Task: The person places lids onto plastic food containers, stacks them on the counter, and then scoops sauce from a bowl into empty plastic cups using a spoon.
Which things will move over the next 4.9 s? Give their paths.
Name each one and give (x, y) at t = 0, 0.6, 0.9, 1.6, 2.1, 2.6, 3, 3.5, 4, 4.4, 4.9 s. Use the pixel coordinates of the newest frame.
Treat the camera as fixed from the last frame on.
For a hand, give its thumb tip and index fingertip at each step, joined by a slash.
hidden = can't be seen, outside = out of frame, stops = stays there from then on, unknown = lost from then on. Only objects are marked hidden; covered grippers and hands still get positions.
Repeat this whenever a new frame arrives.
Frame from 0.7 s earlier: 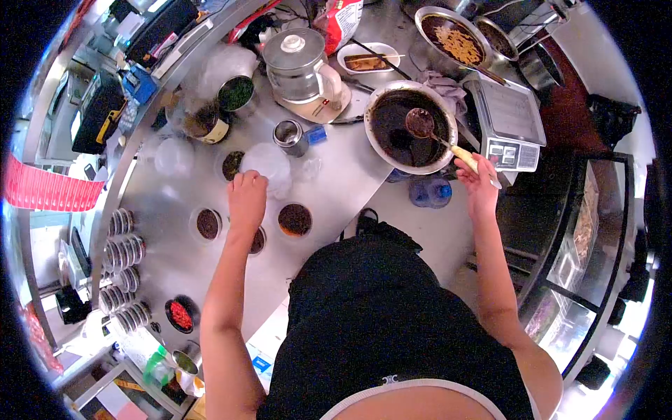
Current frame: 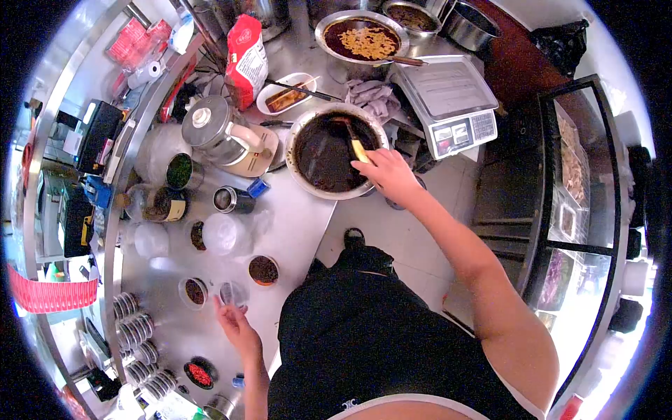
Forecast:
metal ladle with yellow handle: (354, 141) (339, 184) (350, 187) (367, 173) (376, 171) (379, 170) (384, 143) (380, 160) (384, 138) (372, 157) (382, 160)
clear plastic cup: (233, 296) (255, 279) (258, 278) (268, 226) (271, 212) (280, 203) (309, 162) (340, 127) (319, 145) (315, 167) (306, 159)
left hand: (236, 308)/(232, 304) (255, 305)/(250, 306) (257, 305)/(251, 306) (279, 252)/(259, 253) (287, 237)/(263, 232) (292, 226)/(265, 209) (318, 181)/(293, 163) (357, 150)/(318, 144) (340, 162)/(300, 161) (321, 187)/(284, 173) (330, 182)/(286, 182)
right hand: (370, 175)/(357, 165) (368, 216)/(350, 208) (377, 209)/(368, 199) (399, 174)/(387, 172) (404, 171)/(392, 170) (407, 169)/(396, 168) (415, 153)/(402, 147) (406, 206)/(400, 199) (431, 170)/(425, 161) (416, 184)/(406, 180) (425, 208)/(423, 203)

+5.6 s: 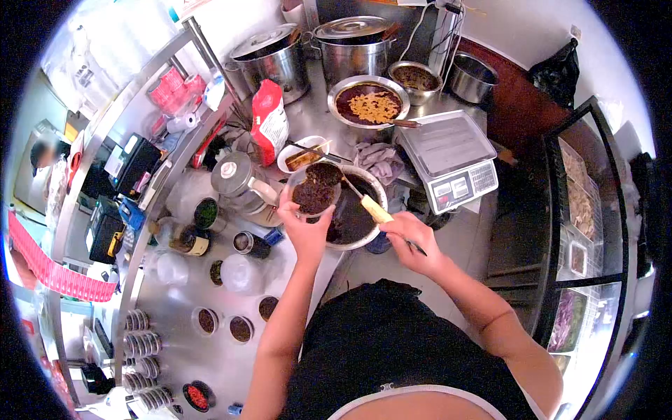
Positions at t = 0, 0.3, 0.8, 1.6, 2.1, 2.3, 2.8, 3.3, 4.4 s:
metal ladle with yellow handle: (362, 198) (349, 221) (345, 222) (375, 204) (360, 211) (360, 212) (364, 225) (367, 228) (370, 214)
clear plastic cup: (314, 191) (310, 200) (311, 207) (279, 262) (262, 361) (244, 364) (228, 358) stops
left hand: (333, 207)/(300, 204) (328, 216)/(297, 211) (329, 223)/(297, 218) (294, 276)/(262, 278) (271, 363)/(254, 372) (254, 368)/(234, 376) (159, 327)/(164, 325) (144, 406)/(140, 406) (290, 272)/(267, 253)
right hand: (387, 236)/(382, 228) (377, 250)/(371, 243) (378, 229)/(370, 228) (406, 203)/(397, 202) (386, 204)/(380, 204) (381, 204)/(378, 204) (387, 224)/(383, 224) (393, 232)/(389, 229) (387, 240)/(381, 223)

